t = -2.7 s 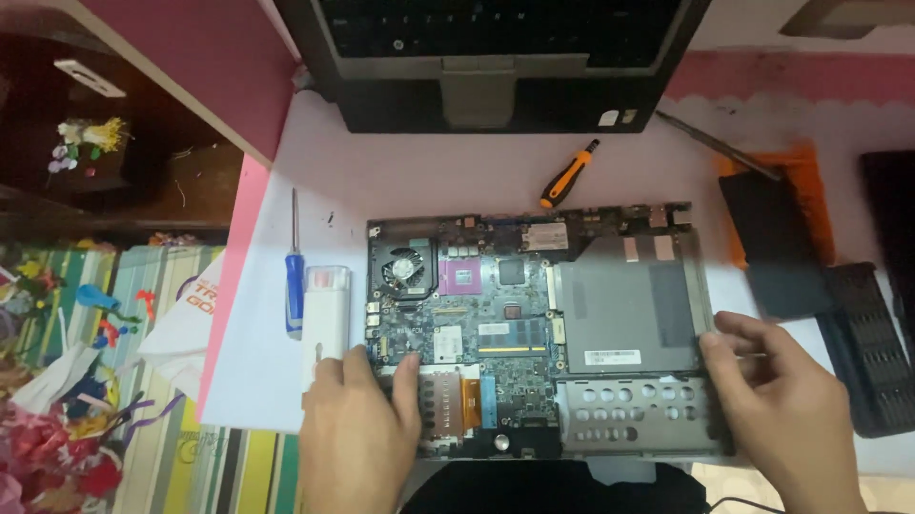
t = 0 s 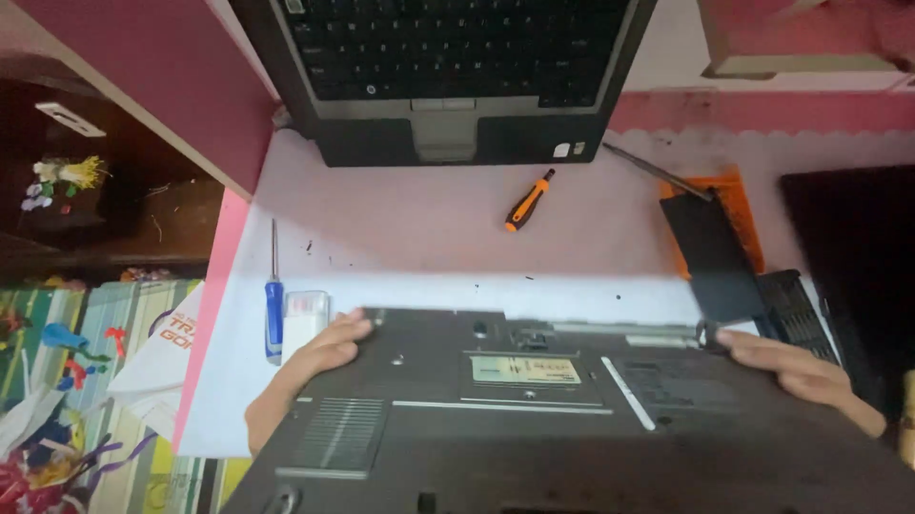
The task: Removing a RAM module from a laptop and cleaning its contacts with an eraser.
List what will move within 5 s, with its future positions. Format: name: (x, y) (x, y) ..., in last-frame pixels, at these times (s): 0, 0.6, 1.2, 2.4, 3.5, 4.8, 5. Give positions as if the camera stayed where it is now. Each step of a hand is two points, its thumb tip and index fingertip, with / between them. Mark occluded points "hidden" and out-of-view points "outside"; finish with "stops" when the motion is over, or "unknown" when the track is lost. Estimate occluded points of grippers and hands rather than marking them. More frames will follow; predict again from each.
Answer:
gray laptop base: (550, 421) (535, 403) (518, 402) (514, 370) (545, 380) stops
blue-handled screwdriver: (273, 303) (273, 303) (273, 303) (273, 303) (288, 320) (469, 411) (469, 412)
gray RAM cover plate: (529, 378) (514, 389) (499, 376) stops
left hand: (327, 402)/(356, 352) (306, 410)/(328, 355) (336, 392)/(351, 364) (333, 380)/(374, 326) (285, 360)/(274, 328) (429, 450)/(436, 416) (427, 452)/(435, 414)

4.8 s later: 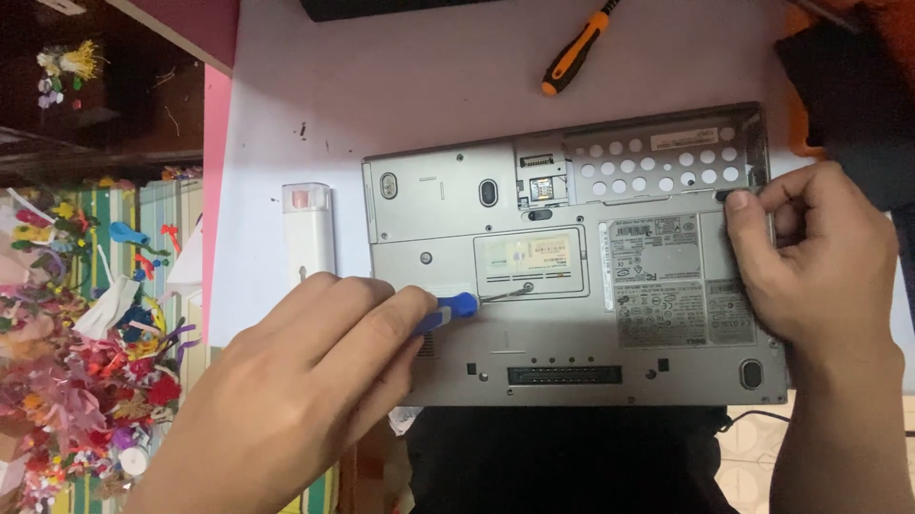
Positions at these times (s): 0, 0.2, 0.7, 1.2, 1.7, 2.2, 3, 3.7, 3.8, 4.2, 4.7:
blue-handled screwdriver: (457, 306) (458, 308) (458, 309) (463, 307) (464, 311) (501, 311) hidden hidden hidden hidden (528, 292)
left hand: (415, 349)/(421, 309) (413, 351)/(420, 308) (422, 352)/(425, 311) (427, 350)/(429, 307) (432, 354)/(429, 317) (439, 420)/(506, 342) (586, 408)/(536, 371) (578, 330)/(515, 322) (573, 363)/(583, 295) (559, 343)/(537, 294) (639, 371)/(498, 283)
right hand: (738, 200)/(762, 218) (739, 199)/(764, 216) (740, 199)/(766, 218) (741, 197)/(766, 218) (743, 196)/(766, 218) (742, 195)/(766, 214) (745, 196)/(769, 215) (750, 191)/(775, 216) (748, 196)/(771, 217) (675, 257)/(707, 219) (531, 286)/(542, 285)

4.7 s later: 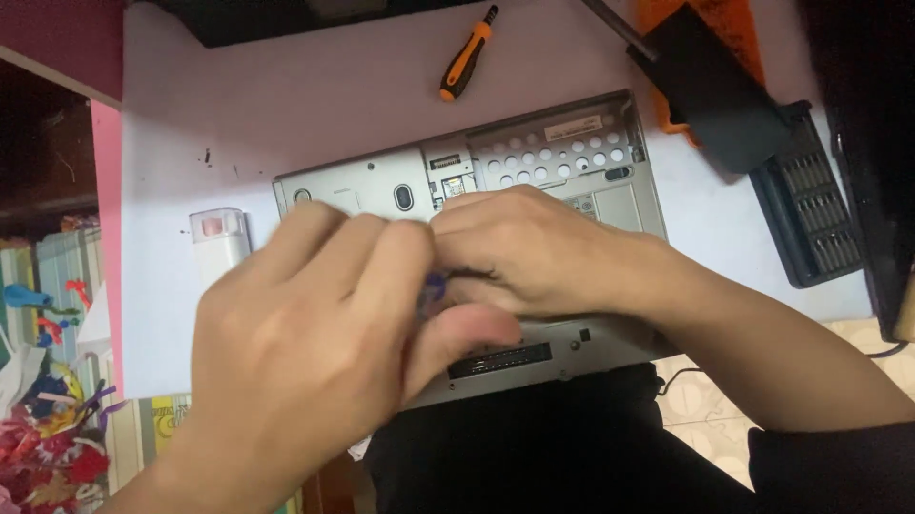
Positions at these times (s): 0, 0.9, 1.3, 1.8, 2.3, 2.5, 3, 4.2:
blue-handled screwdriver: (432, 290) (464, 274) (447, 314) (443, 306) (440, 298) (438, 295) (405, 297) (412, 285)
left hand: (521, 342)/(390, 283) (282, 363)/(220, 235) (428, 334)/(380, 327) (430, 310)/(355, 289) (447, 320)/(346, 318) (465, 329)/(388, 261) (453, 294)/(328, 317) (415, 293)/(352, 296)
right hand: (441, 285)/(451, 282) (438, 308)/(362, 182) (445, 327)/(432, 291) (404, 317)/(420, 297) (416, 318)/(439, 297) (447, 285)/(476, 284) (409, 296)/(430, 289) (462, 276)/(457, 294)

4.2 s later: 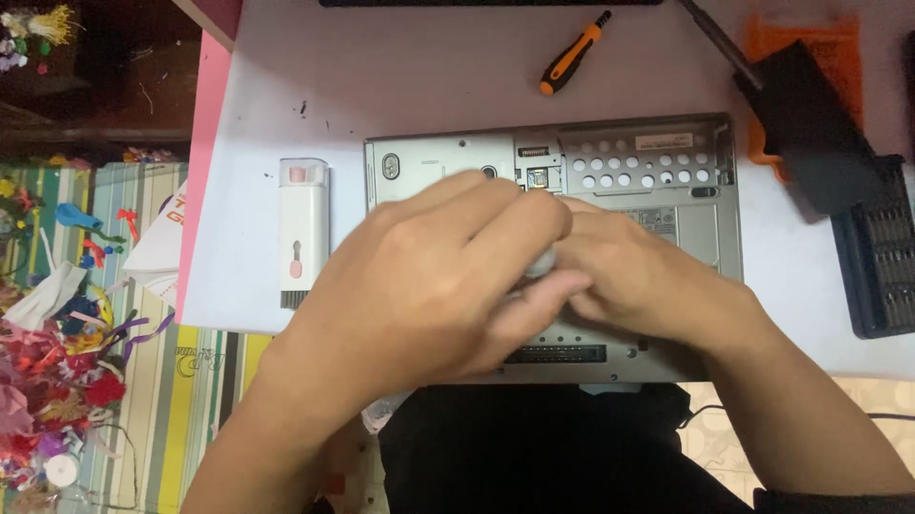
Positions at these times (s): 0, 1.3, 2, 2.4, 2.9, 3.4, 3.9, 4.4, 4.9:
blue-handled screwdriver: (539, 263) (378, 321) (407, 316) (394, 348) hidden hidden hidden (363, 291) (356, 302)
gray RAM cover plate: hidden (518, 240) (520, 234) (540, 209) (595, 285) (589, 345) (630, 333) (669, 309) (638, 321)
left hand: (578, 265)/(516, 257) (339, 276)/(344, 291) (366, 272)/(379, 290) (405, 264)/(422, 268) (489, 305)/(508, 280) (558, 337)/(552, 371) (493, 266)/(490, 277) (510, 244)/(490, 261) (461, 260)/(492, 257)
right hand: (566, 266)/(560, 283) (535, 269)/(541, 243) (559, 229)/(545, 214) (577, 223)/(572, 201) (626, 295)/(611, 279) (609, 340)/(605, 347) (646, 316)/(643, 328) (694, 288)/(692, 298) (667, 310)/(663, 309)

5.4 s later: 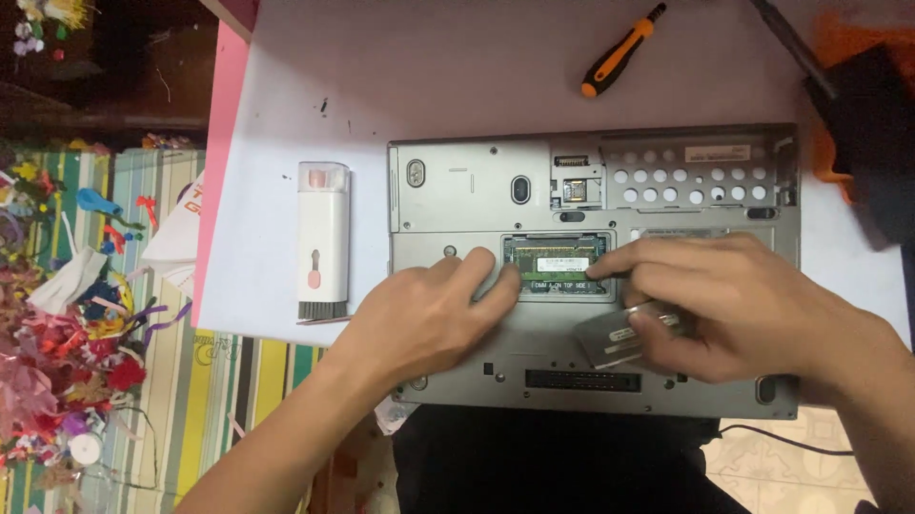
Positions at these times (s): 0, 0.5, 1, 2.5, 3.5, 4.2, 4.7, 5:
blue-handled screwdriver: (329, 320) (328, 320) (346, 325) (439, 331) (426, 360) (561, 335) outside hidden
gray RAM cover plate: (618, 337) (612, 323) (669, 315) (749, 268) (760, 273) stops
green RAM module: (555, 264) (556, 266) (559, 263) (510, 294) (494, 308) (639, 292) outside outside
left hand: (476, 284)/(505, 270) (501, 287)/(492, 281) (522, 269)/(521, 260) (502, 318)/(501, 343) (482, 338)/(474, 357) (601, 348)/(598, 347) unknown
right hand: (631, 316)/(662, 317) (637, 302)/(661, 307) (672, 284)/(674, 297) (768, 265)/(764, 271) (789, 285)/(811, 254) (643, 331)/(645, 326) outside unknown

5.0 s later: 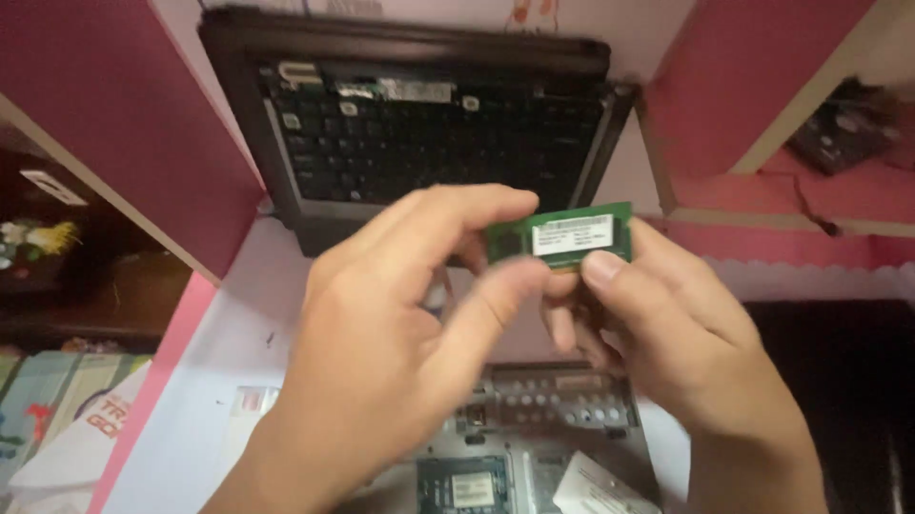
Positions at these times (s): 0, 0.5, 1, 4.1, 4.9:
green RAM module: (560, 238) (547, 213) (561, 228) (589, 254) (566, 237)
left hand: (536, 268)/(524, 212) (520, 240)/(527, 161) (550, 260)/(531, 164) (574, 299)/(545, 200) (562, 274)/(530, 189)
right hand: (588, 259)/(557, 294) (573, 269)/(589, 150) (590, 269)/(613, 186) unknown

